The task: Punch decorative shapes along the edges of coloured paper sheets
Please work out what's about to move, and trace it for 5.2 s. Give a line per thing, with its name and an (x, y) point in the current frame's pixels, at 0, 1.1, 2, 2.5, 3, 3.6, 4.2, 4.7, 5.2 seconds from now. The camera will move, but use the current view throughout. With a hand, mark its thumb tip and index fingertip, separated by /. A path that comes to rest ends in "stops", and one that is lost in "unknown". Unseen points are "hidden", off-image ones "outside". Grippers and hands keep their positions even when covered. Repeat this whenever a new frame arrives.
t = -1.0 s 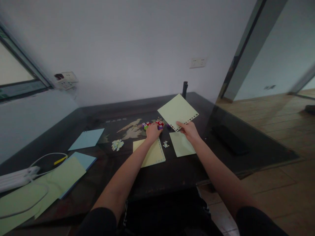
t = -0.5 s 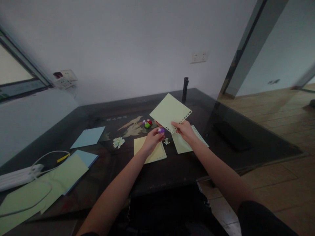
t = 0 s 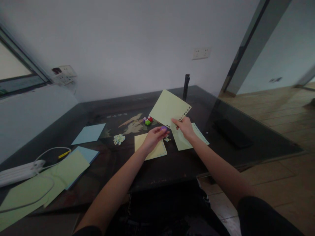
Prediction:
light green paper sheet with punched edges: (170, 109) (167, 110) (167, 110) (163, 113) stops
right hand: (171, 120)/(174, 122) (168, 124)/(169, 121) (168, 123)/(168, 119) (167, 124)/(167, 122) stops

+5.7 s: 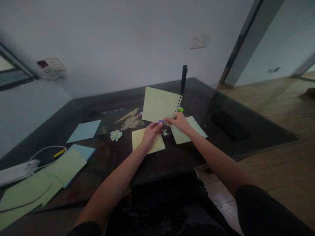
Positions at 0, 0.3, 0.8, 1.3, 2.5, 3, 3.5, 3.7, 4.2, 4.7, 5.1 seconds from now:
light green paper sheet with punched edges: (160, 106) (161, 105) (161, 105) (161, 105) (161, 105) (160, 105) (163, 105) (164, 105) (165, 107) (166, 109) (167, 107)

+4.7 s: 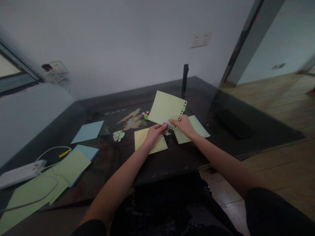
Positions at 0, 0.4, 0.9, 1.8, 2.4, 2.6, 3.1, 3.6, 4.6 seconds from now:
light green paper sheet with punched edges: (167, 109) (169, 107) (176, 102) (177, 101) (177, 99) (180, 97) (187, 93) (197, 91) (192, 104)
purple craft punch: (165, 125) (165, 125) (166, 129) (170, 131) (164, 126) (163, 123) (161, 124) (167, 117) (172, 114)
left hand: (167, 125)/(168, 127) (167, 125)/(168, 126) (168, 133)/(169, 127) (171, 132)/(172, 131) (164, 124)/(165, 127) (164, 123)/(165, 124) (165, 125)/(165, 121) (169, 120)/(168, 117) (169, 114)/(169, 111)
right hand: (170, 121)/(170, 120) (171, 118)/(171, 118) (174, 114)/(174, 113) (175, 113)/(175, 111) (176, 112)/(176, 111) (179, 110)/(179, 109) (186, 106)/(187, 104) (198, 106)/(198, 104) (200, 110)/(200, 108)

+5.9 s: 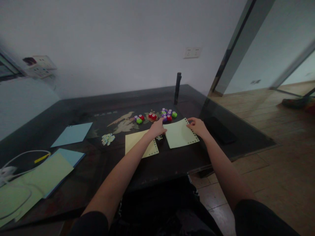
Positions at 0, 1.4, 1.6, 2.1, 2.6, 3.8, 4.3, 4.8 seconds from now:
yellow paper sheet with punched edges: (141, 144) (141, 144) (141, 144) (141, 144) (141, 144) (140, 144) (141, 140) (145, 128)
left hand: (165, 131)/(164, 119) (168, 130)/(166, 125) (167, 130)/(166, 125) (152, 123)/(154, 121) (137, 133)/(138, 129) (141, 141)/(138, 132) (134, 132)/(133, 129) unknown
right hand: (188, 126)/(187, 122) (184, 124)/(182, 121) (184, 124)/(182, 122) (180, 121)/(179, 118) (147, 133)/(147, 127) (148, 136)/(149, 129) (148, 129)/(151, 129) (153, 118)/(157, 119)

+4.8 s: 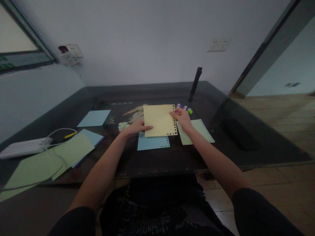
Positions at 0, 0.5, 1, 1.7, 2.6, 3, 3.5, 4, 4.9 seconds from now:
yellow paper sheet with punched edges: (160, 121) (157, 115) (157, 115) (145, 105) (148, 106) (149, 107) (151, 108) (154, 108) (155, 108)
red craft punch: (168, 112) (168, 112) (168, 112) (168, 112) (168, 112) (168, 113) (170, 112) (170, 120) (171, 121)
right hand: (169, 112)/(172, 114) (166, 116)/(167, 116) (166, 115)/(168, 116) (172, 113)/(172, 114) (170, 114)/(167, 110) (168, 116)/(168, 112) (167, 115)/(168, 111) (170, 121)/(169, 117) (171, 120)/(172, 117)

